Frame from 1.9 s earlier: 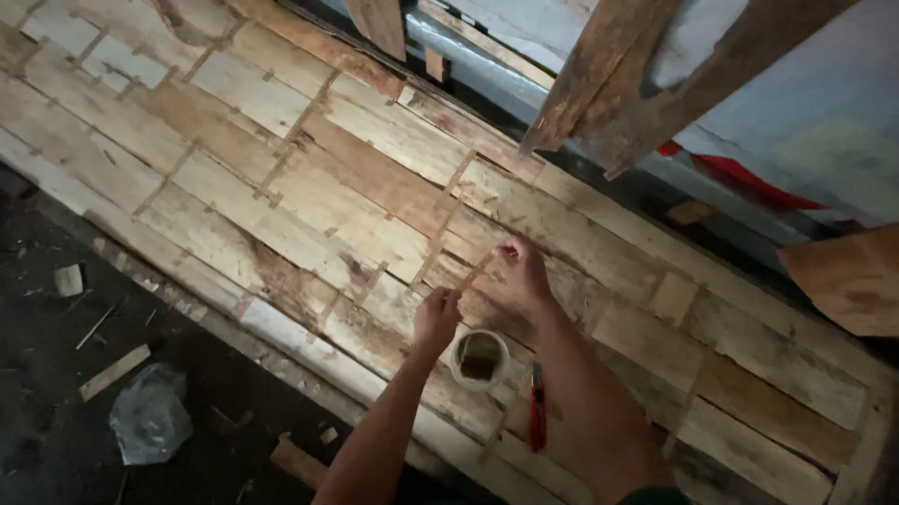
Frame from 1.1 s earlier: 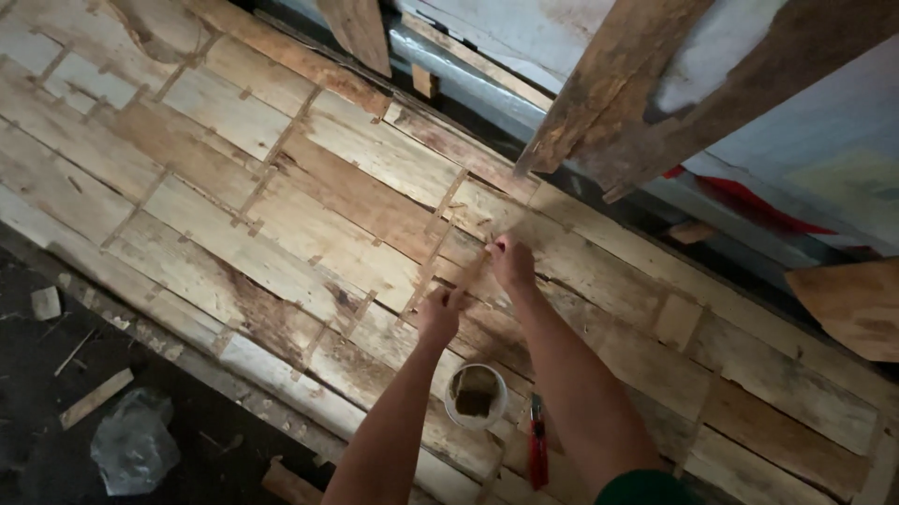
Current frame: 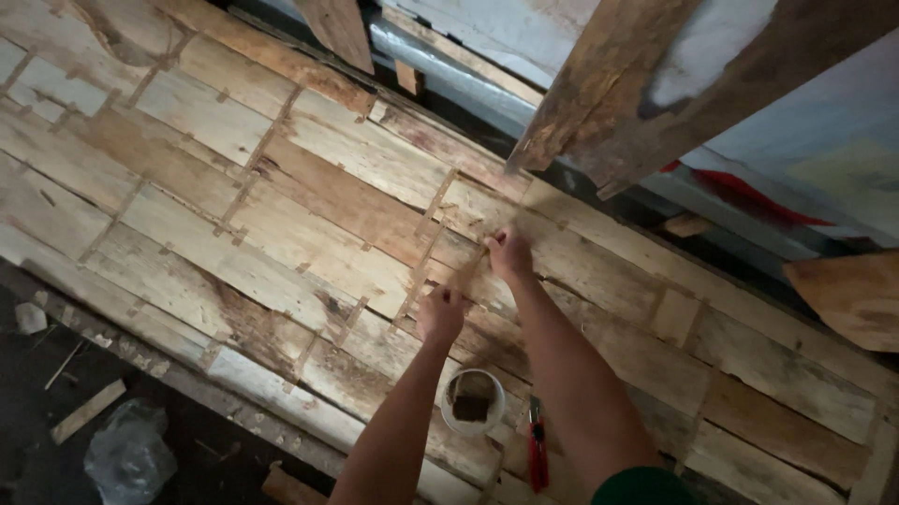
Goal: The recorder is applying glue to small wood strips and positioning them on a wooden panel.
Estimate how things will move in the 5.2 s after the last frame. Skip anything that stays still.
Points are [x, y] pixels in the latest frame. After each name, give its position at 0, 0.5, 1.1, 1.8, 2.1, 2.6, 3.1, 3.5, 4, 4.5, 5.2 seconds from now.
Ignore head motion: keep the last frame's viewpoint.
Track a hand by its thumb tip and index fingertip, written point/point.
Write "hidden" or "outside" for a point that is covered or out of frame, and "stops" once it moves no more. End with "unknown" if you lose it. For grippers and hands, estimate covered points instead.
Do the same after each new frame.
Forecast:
thin brown strip: [468, 268] [466, 268] [467, 268] [473, 270] [476, 275] [478, 265] [478, 267] [478, 272] [470, 281] [474, 282] [466, 292]
left hand: [457, 287]/[454, 295] [456, 287]/[451, 297] [458, 285]/[452, 291] [474, 300]/[474, 299] [488, 317]/[490, 310] [475, 296]/[470, 274] [476, 299]/[472, 275] [479, 302]/[477, 288] [478, 308]/[479, 291] [476, 313]/[478, 301] [473, 314]/[469, 305]
right hand: [486, 239]/[496, 238] [479, 246]/[498, 244] [473, 251]/[499, 245] [471, 254]/[501, 237] [474, 254]/[502, 236] [480, 243]/[499, 245] [486, 237]/[502, 245] [483, 245]/[506, 247] [489, 216]/[495, 213] [457, 219]/[464, 189] [464, 218]/[465, 191]

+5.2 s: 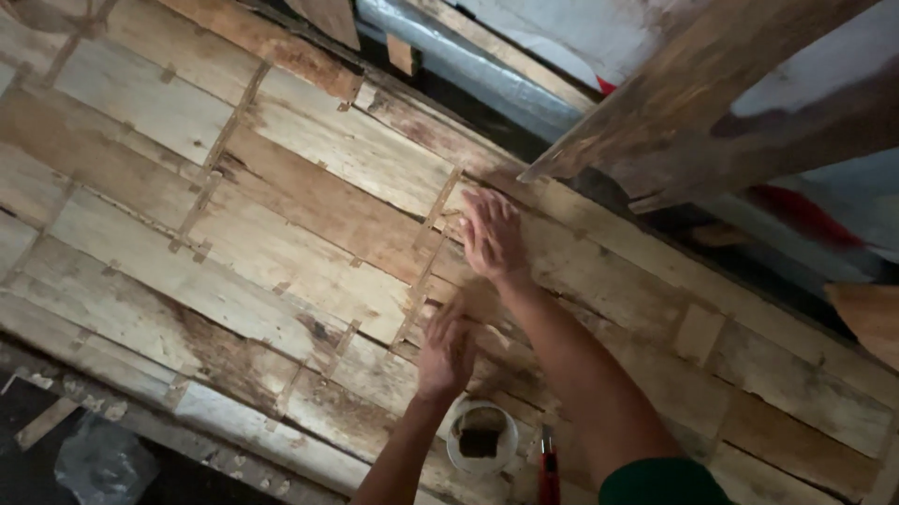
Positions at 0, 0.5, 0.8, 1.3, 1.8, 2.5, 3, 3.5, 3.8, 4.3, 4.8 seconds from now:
white plastic cup with brown sponge: [482, 438] [482, 438] [482, 438] [482, 438] [482, 438] [482, 438] [482, 438] [475, 450] [502, 458] outside outside
red utility knife: [549, 471] [549, 471] [549, 471] [549, 471] [549, 471] [527, 455] [531, 466] [545, 457] [544, 458] outside outside
thin brown strip: [466, 309] [421, 343] [400, 385] [419, 400] [432, 467] [401, 479] [421, 485] [452, 474] [484, 482] outside outside
left hand: [475, 334]/[470, 323] [421, 349]/[420, 345] [393, 381]/[397, 376] [415, 405]/[422, 404] [430, 474]/[439, 470] [407, 487]/[403, 484] [425, 489]/[427, 485] [455, 480]/[458, 488] [489, 494]/[491, 491] outside outside
right hand: [463, 221]/[465, 191] [459, 223]/[463, 191] [477, 207]/[481, 196] [498, 390]/[495, 375] [527, 450]/[522, 438] [511, 494]/[539, 470] [523, 500]/[541, 477] [539, 490]/[549, 472] [539, 471]/[539, 463] outside/[643, 500] [680, 504]/[698, 491]

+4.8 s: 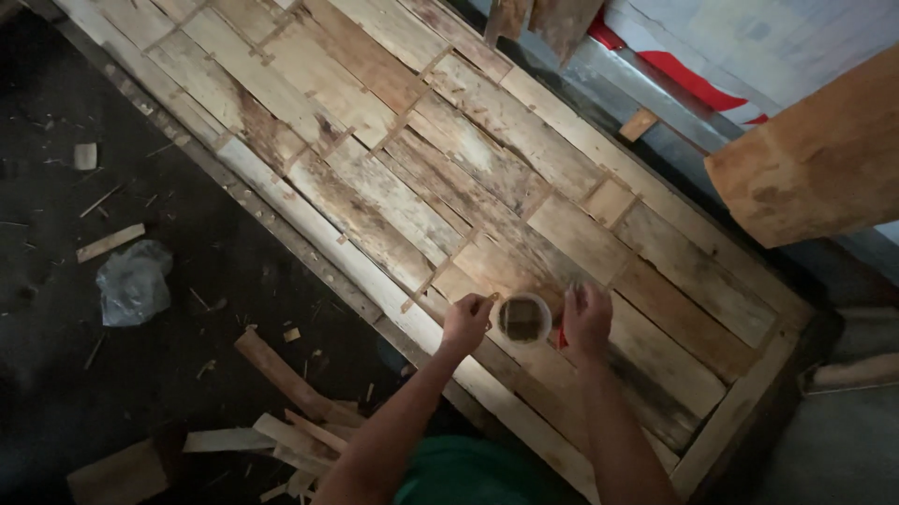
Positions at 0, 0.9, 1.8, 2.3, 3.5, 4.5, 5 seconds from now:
red utility knife: [565, 325] [573, 298] [573, 298] [573, 298] [573, 298] [573, 298] hidden
thin brown strip: [490, 300] [519, 320] [517, 322] [511, 324] [502, 231] [506, 210] [509, 171]
left hand: [493, 300]/[490, 308] [514, 323]/[503, 328] [521, 319]/[500, 321] [500, 330]/[494, 338] [494, 237]/[488, 244] [492, 220]/[487, 228] [496, 185]/[490, 190]
right hand: [568, 293]/[583, 284] [532, 317]/[555, 298] [518, 318]/[542, 310] [523, 316]/[544, 316] [507, 229]/[515, 218] [530, 197]/[531, 197] [526, 153]/[529, 154]

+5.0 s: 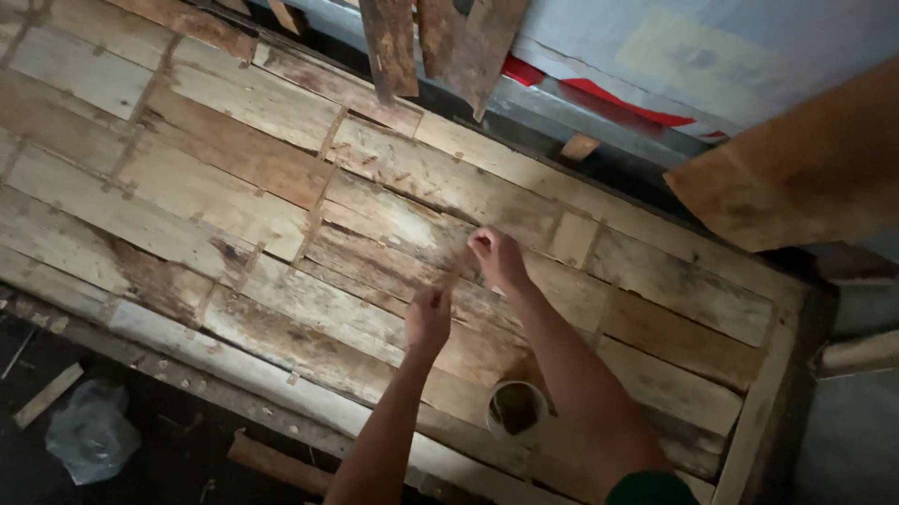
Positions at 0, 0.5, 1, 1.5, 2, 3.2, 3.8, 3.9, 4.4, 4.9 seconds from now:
thin brown strip: [457, 268] [448, 249] [448, 245] [448, 242] [449, 242] [448, 239] [446, 239] stops
left hand: [447, 291]/[442, 295] [438, 273]/[435, 276] [438, 264]/[434, 272] [442, 256]/[435, 268] stops
right hand: [470, 243]/[474, 240] [455, 224]/[461, 214] [458, 217]/[467, 212] [459, 214]/[465, 211] [458, 215]/[465, 209] [458, 214]/[475, 212] [454, 220]/[476, 214] [453, 219]/[475, 213] [449, 223]/[478, 210] [444, 227]/[475, 213]

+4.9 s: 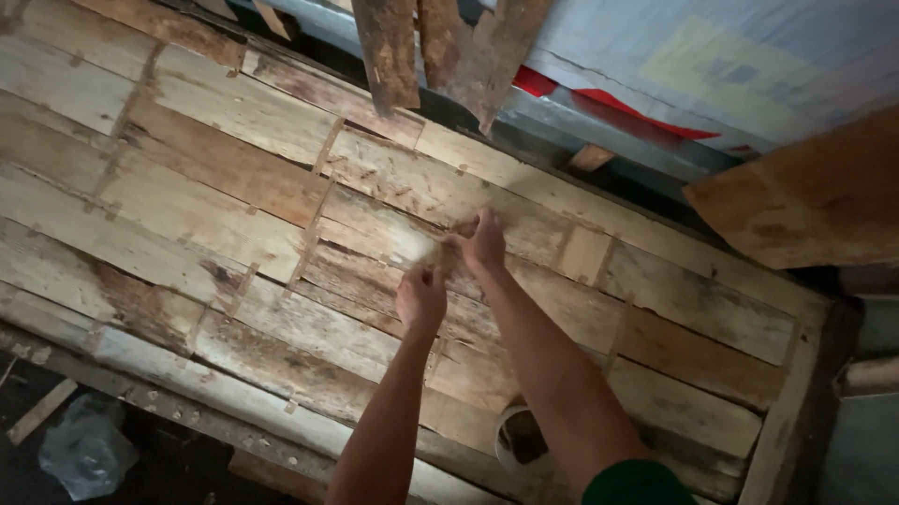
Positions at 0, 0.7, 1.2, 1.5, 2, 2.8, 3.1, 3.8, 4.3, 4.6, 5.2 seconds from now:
thin brown strip: [440, 254] [450, 246] [451, 245] [452, 250] [453, 247] [454, 241] [455, 238] [453, 245] stops
left hand: [440, 268]/[431, 277] [458, 278]/[452, 260] [456, 274]/[447, 248] [456, 280]/[447, 262] [456, 282]/[448, 260] [458, 282]/[454, 267] stops
right hand: [444, 237]/[476, 221] [445, 237]/[490, 202] [454, 233]/[479, 212] [447, 233]/[476, 223] [450, 233]/[475, 218] [454, 220]/[478, 221] [455, 220]/[479, 223] [450, 232]/[475, 223] stops

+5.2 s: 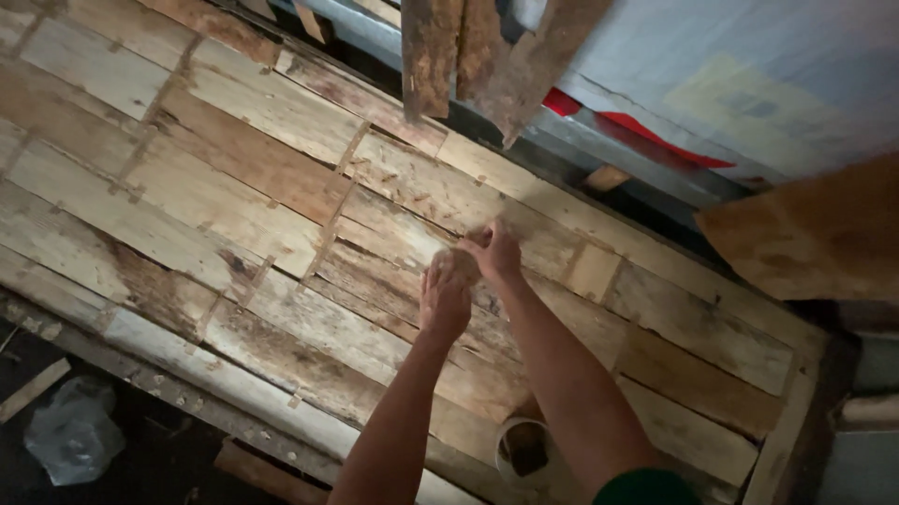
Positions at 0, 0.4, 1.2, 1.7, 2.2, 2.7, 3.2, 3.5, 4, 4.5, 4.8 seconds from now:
thin brown strip: [459, 257] [461, 254] [462, 254] [462, 253] [463, 256] [461, 274] [446, 359] [448, 378] [434, 332] hidden hidden
left hand: [465, 286]/[465, 270] [464, 289]/[468, 266] [467, 291]/[469, 272] [466, 291]/[468, 269] [467, 288]/[471, 269] [467, 299]/[461, 303] [445, 366]/[443, 382] [450, 388]/[450, 394] [440, 340]/[439, 332] [449, 272]/[445, 252] [452, 278]/[439, 257]
right hand: [460, 242]/[486, 233] [462, 238]/[485, 232] [467, 232]/[487, 235] [463, 233]/[487, 236] [459, 248]/[487, 235] [484, 231]/[487, 228] [488, 303]/[494, 300] [487, 353]/[501, 362] [457, 290]/[458, 267] [457, 281]/[458, 256] [462, 272]/[456, 243]

